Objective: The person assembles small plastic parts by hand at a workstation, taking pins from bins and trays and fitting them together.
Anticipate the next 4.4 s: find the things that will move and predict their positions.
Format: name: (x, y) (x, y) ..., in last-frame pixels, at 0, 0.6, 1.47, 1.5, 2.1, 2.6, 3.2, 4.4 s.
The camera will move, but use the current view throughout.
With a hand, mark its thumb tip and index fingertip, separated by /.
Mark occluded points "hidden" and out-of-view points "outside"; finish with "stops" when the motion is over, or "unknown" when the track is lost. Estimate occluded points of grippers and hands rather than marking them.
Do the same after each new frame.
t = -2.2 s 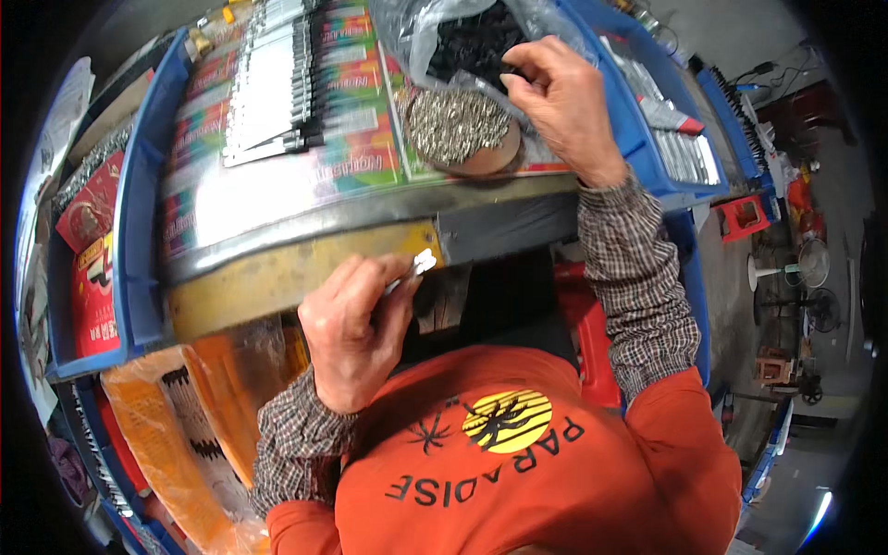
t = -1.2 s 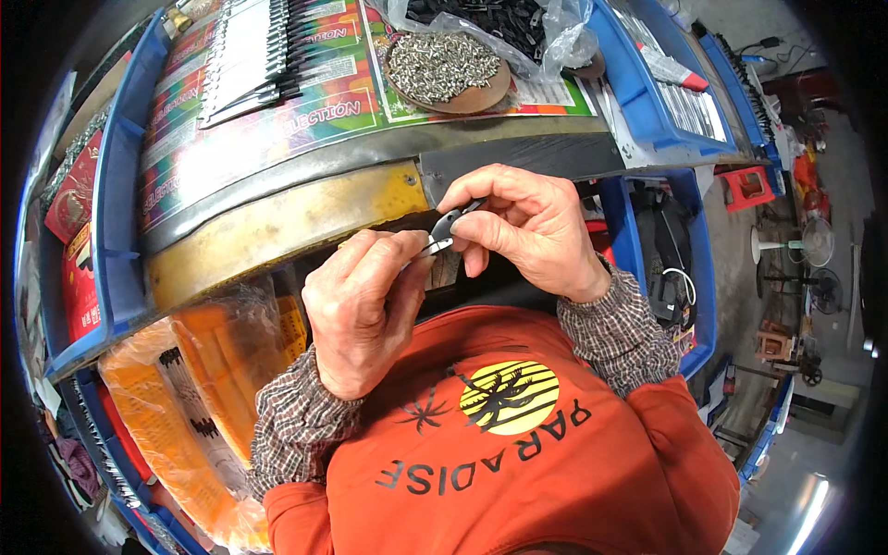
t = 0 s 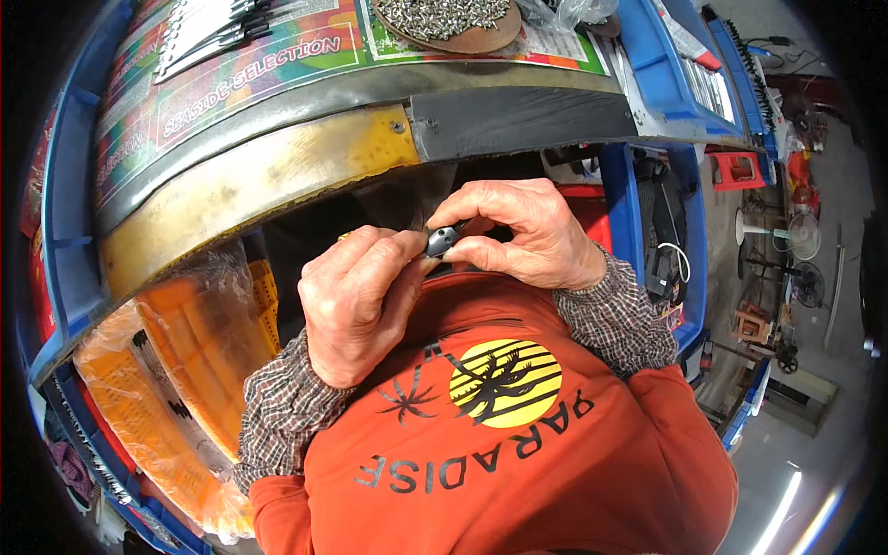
black plastic end piece: (443, 240) (448, 253) (448, 260) (449, 259) (449, 254) (449, 256) (440, 216) (397, 183)
left hand: (420, 260)/(420, 244) (425, 271)/(424, 255) (421, 273)/(426, 260) (420, 272)/(425, 259) (423, 267)/(423, 255) (419, 269)/(424, 256) (409, 237)/(414, 214) (365, 213)/(362, 187)
right hand: (450, 249)/(440, 222) (452, 261)/(442, 242) (451, 269)/(445, 253) (450, 268)/(444, 253) (451, 259)/(448, 245) (451, 264)/(446, 248) (479, 198)/(477, 168) (476, 70)/(490, 31)

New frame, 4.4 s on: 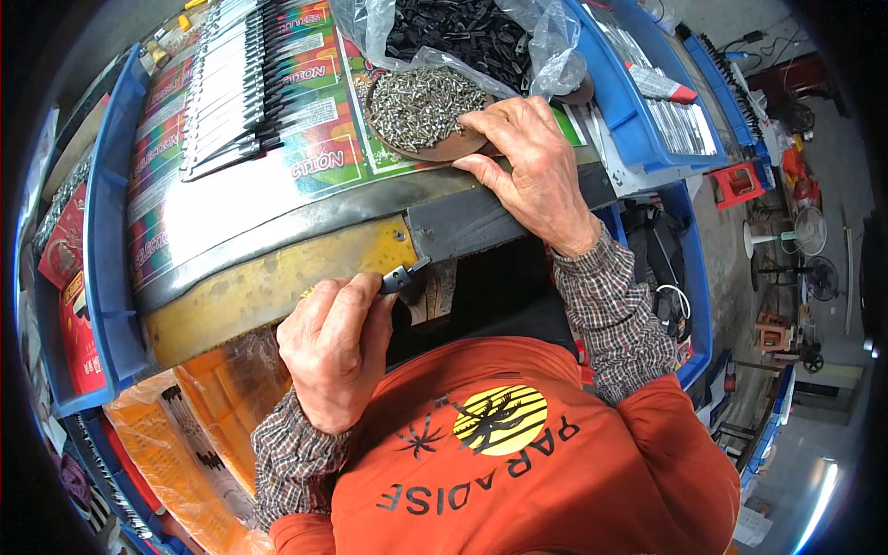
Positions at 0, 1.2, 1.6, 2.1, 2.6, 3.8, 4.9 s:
black plastic end piece: (401, 277) (412, 283) (422, 293) (419, 297) hidden (404, 263) (425, 287)
small silver pin: hidden (462, 158) (426, 285) (418, 292) hidden hidden hidden
left hand: (378, 302)/(373, 284) (390, 303)/(388, 291) (405, 313)/(402, 296) (408, 315)/(407, 294) (409, 310)/(413, 291) (383, 289)/(382, 268) (406, 304)/(406, 284)
right hand: (461, 162)/(469, 123) (472, 160)/(474, 152) (434, 284)/(438, 270) (433, 292)/(435, 279) (443, 310)/(433, 287) (467, 160)/(470, 127) (430, 271)/(433, 258)

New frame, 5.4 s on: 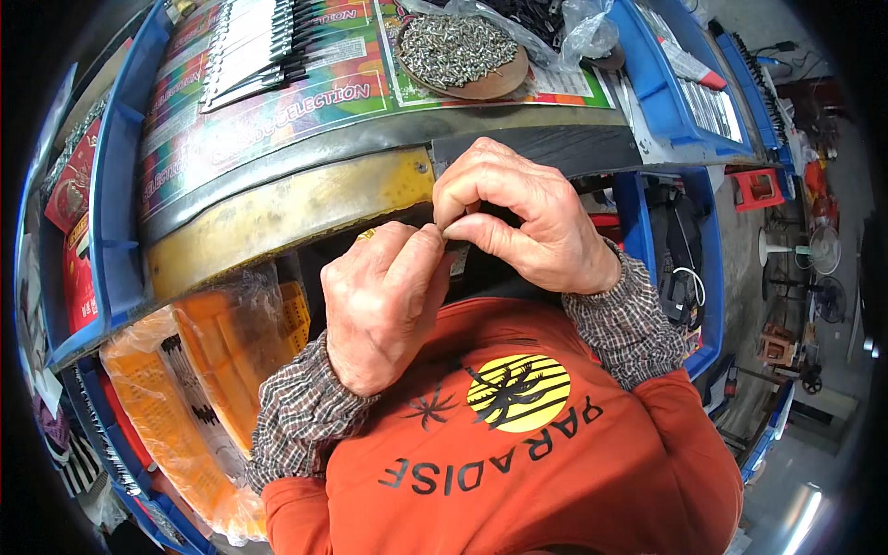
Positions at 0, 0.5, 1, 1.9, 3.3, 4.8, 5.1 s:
black plastic end piece: (444, 233) (443, 238) (440, 239) (450, 236) (451, 229) outside outside
left hand: (437, 260)/(442, 238) (432, 260)/(429, 239) (429, 257)/(430, 236) (432, 255)/(437, 237) (439, 251)/(439, 231) outside outside
right hand: (451, 231)/(454, 213) (459, 238)/(465, 224) (464, 250)/(454, 233) (476, 248)/(466, 232) (457, 223)/(459, 222) (469, 203)/(467, 171) (470, 206)/(468, 173)

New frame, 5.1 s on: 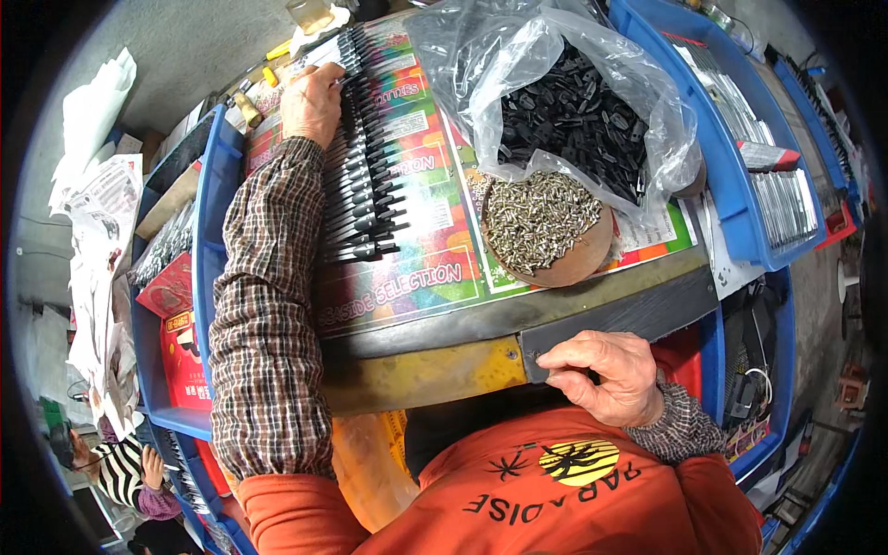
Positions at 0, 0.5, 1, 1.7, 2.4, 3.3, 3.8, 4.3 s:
thin metal insert: hidden hidden hidden hidden hidden hidden (240, 298) (303, 323)
left hand: (334, 86)/(341, 73) (320, 85)/(327, 73) (205, 185)/(203, 180) (211, 334)/(202, 330) (176, 310)/(173, 303) (171, 316)/(162, 293) (232, 321)/(230, 305) (297, 338)/(298, 327)
right hand: (548, 379)/(547, 358) (550, 369)/(547, 352) (568, 344)/(562, 333) (572, 333)/(565, 320) (662, 336)/(664, 327) (761, 189)/(755, 177) (740, 167)/(734, 152) (747, 179)/(752, 171)

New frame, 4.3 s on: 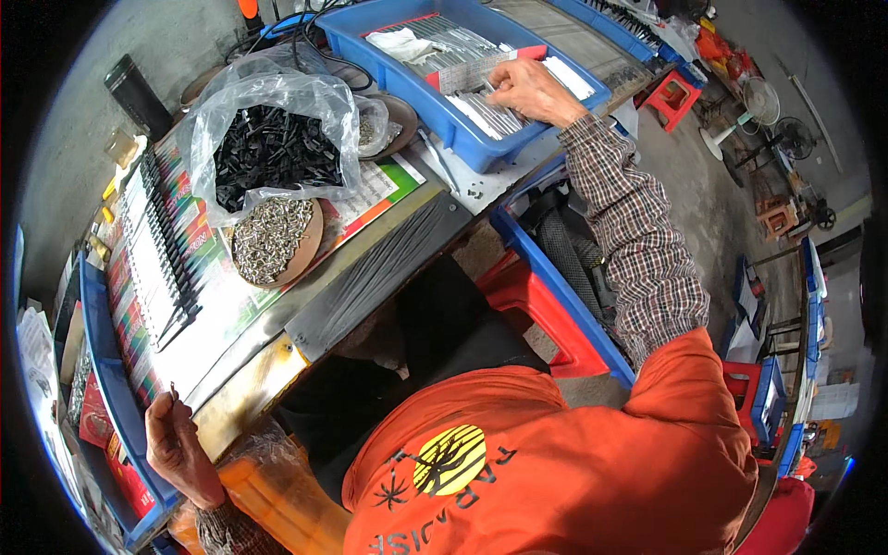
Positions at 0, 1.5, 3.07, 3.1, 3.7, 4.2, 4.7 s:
thin metal insert: (173, 393) (312, 374) (333, 388) (331, 383) hidden hidden hidden
silver metal strip with holes: (488, 100) (334, 380) (334, 400) (331, 393) (320, 361) (297, 362) (298, 360)
left hand: (174, 406)/(171, 397) (318, 387)/(321, 375) (342, 397)/(343, 390) (340, 393)/(340, 385) (322, 373)/(310, 363) (297, 379)/(285, 371) (298, 377)/(286, 369)
right hand: (492, 98)/(498, 89) (337, 400)/(305, 360) (332, 388)/(331, 381) (329, 385)/(329, 377) (315, 309)/(310, 299) (299, 145)/(291, 136) (304, 142)/(301, 130)

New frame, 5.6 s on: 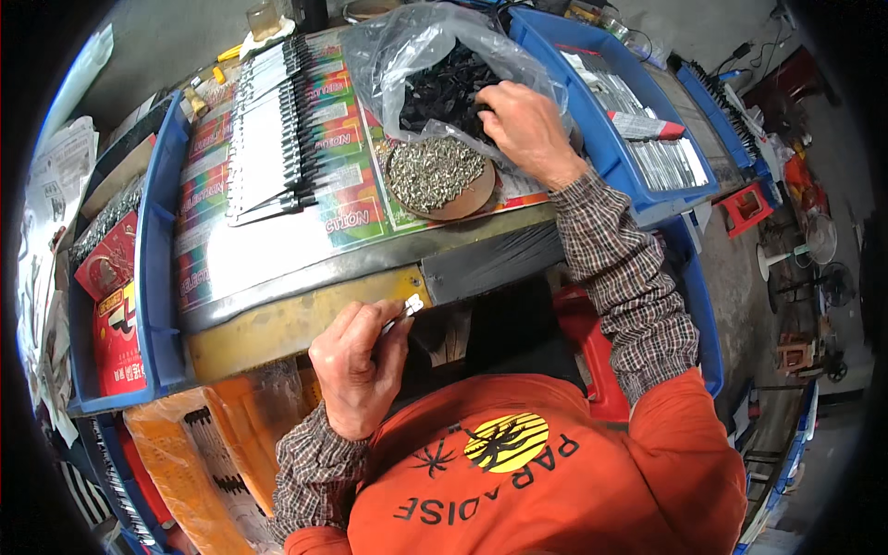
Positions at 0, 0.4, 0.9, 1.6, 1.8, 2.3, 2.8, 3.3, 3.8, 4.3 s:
silver metal strip with holes: (408, 308) (422, 318) (436, 332) (437, 351) (435, 355) (441, 363) hidden hidden hidden hidden
black plastic end piece: (484, 104) (470, 257) (460, 308) (452, 338) (453, 339) (456, 354) (462, 361) (462, 362) (462, 350) (450, 324)
left hand: (397, 322)/(397, 312) (412, 328)/(411, 316) (425, 344)/(426, 332) (433, 355)/(434, 343) (431, 360)/(433, 347) (440, 369)/(440, 357) (443, 376)/(444, 363) (441, 375)/(443, 365) (444, 363)/(443, 348) (434, 341)/(432, 326)
right hand: (483, 116)/(483, 106) (481, 267)/(463, 244) (470, 311)/(453, 294) (459, 335)/(445, 330) (458, 348)/(443, 335) (458, 361)/(452, 344) (464, 367)/(458, 356) (465, 367)/(456, 357) (465, 355)/(457, 341) (469, 314)/(462, 295)

